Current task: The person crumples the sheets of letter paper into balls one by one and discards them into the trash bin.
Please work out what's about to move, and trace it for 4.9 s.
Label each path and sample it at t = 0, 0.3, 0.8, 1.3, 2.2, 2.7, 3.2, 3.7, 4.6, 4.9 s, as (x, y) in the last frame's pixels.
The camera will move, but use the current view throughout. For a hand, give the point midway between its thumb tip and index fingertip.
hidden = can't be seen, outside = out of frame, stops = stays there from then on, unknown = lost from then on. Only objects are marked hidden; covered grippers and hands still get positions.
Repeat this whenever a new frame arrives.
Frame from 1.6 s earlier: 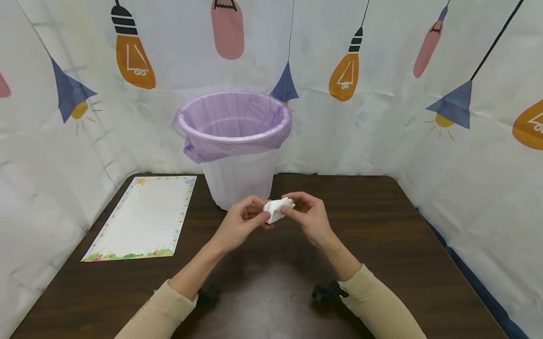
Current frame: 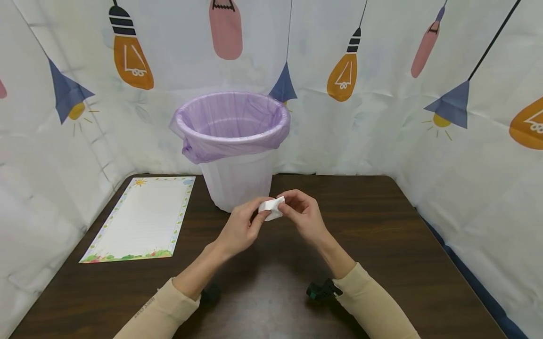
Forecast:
crumpled white paper ball: (272, 208) (272, 206) (270, 199) (272, 187) (282, 142) (281, 127) (278, 109) (265, 103) hidden hidden
left hand: (265, 209) (264, 207) (257, 200) (241, 192) (179, 153) (168, 125) (172, 123) (172, 123) (171, 122) (163, 133)
right hand: (269, 205) (268, 205) (267, 199) (270, 186) (282, 142) (281, 124) (277, 107) (261, 98) (261, 111) (274, 117)

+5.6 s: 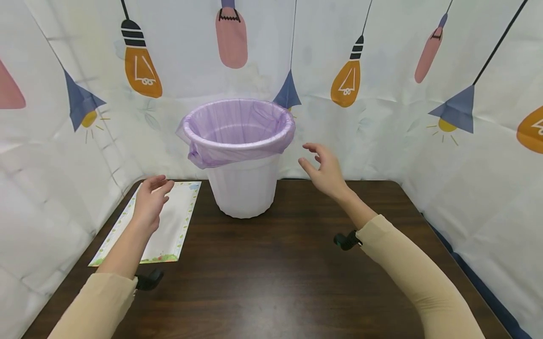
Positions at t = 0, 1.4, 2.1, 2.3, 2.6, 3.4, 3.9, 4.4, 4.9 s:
white letter paper with colorful border: (163, 224) (168, 228) (182, 242) (187, 244) (191, 249) (213, 256) (226, 259) (241, 260) (257, 257)
left hand: (157, 178) (156, 234) (175, 249) (179, 250) (184, 251) (211, 254) (222, 255) (211, 252) (214, 267)
right hand: (293, 153) (296, 205) (281, 214) (275, 217) (262, 224) (233, 246) (237, 251) (258, 246) (282, 234)

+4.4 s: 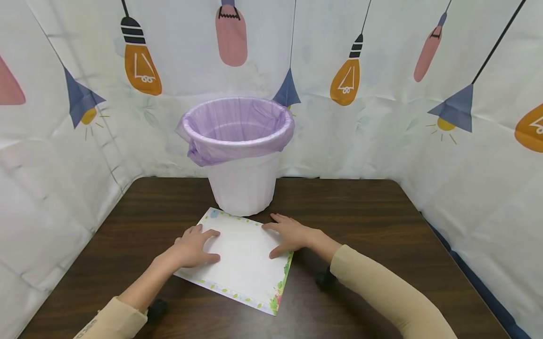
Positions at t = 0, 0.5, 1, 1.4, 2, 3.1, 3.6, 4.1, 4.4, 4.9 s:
white letter paper with colorful border: (240, 256) (256, 254) (267, 252) (271, 251) (271, 248) (275, 241) (272, 241) (267, 246) (270, 245) (272, 242)
left hand: (210, 250) (213, 264) (222, 268) (224, 268) (225, 262) (218, 233) (220, 232) (229, 234) (236, 236) (236, 225)
right hand: (257, 243) (280, 232) (292, 228) (295, 222) (292, 228) (311, 202) (300, 214) (285, 235) (279, 237) (277, 233)

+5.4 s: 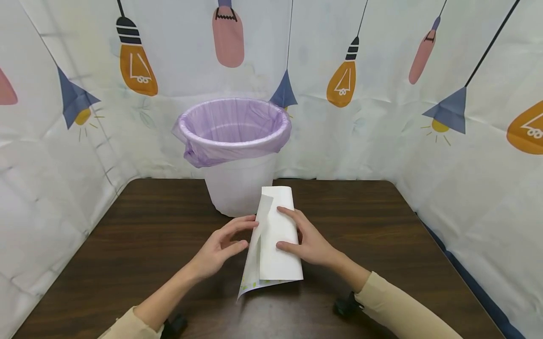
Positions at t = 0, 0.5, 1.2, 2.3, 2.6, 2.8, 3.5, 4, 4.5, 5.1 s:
white letter paper with colorful border: (271, 239) (269, 241) (267, 242) (262, 239) (264, 239) (265, 236) (269, 237) (271, 238) (274, 220) (269, 222)
left hand: (243, 236) (250, 239) (250, 235) (245, 232) (247, 232) (249, 234) (247, 238) (248, 232) (249, 215) (243, 214)
right hand: (268, 228) (266, 221) (271, 218) (261, 249) (263, 240) (263, 240) (268, 239) (270, 234) (275, 227) (274, 234)

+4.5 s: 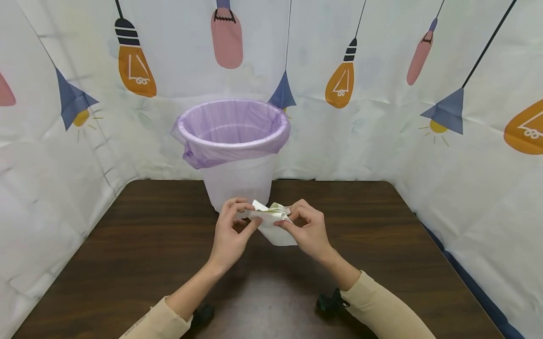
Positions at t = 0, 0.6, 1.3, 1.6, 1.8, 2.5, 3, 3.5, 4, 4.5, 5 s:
white letter paper with colorful border: (273, 221) (269, 223) (264, 222) (261, 224) (260, 226) (265, 221) (265, 215) (266, 214) (267, 218) (269, 217) (265, 214)
right hand: (275, 228) (273, 235) (270, 239) (273, 238) (273, 238) (274, 228) (271, 212) (266, 214) stops

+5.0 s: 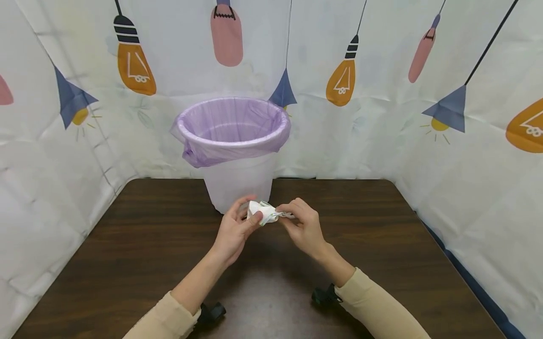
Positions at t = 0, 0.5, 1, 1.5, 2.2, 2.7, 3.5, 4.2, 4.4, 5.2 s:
white letter paper with colorful border: (266, 213) (265, 210) (268, 212) (270, 214) (270, 209) (267, 212) (273, 212) (273, 214) (273, 216) (277, 212)
left hand: (249, 207) (249, 203) (245, 201) (249, 206) (253, 201) (254, 203) (262, 209) (261, 212) (262, 215) (269, 219)

